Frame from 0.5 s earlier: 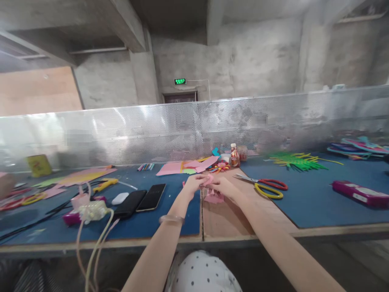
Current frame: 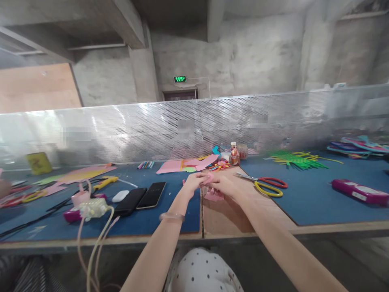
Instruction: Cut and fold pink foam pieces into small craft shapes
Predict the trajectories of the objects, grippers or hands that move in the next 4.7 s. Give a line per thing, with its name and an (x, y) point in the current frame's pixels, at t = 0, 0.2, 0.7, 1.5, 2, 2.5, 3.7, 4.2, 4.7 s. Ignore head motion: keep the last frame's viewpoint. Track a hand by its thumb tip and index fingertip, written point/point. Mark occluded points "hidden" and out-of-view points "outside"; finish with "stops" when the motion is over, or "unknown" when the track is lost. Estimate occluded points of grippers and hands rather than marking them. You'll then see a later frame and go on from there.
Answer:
right hand: (206, 183)/(205, 187) (206, 183)/(205, 188) (209, 179)/(211, 186) (210, 177)/(210, 179) (210, 175)/(211, 183) (207, 176)/(207, 185) (207, 178)/(205, 181) (211, 174)/(209, 185) unknown

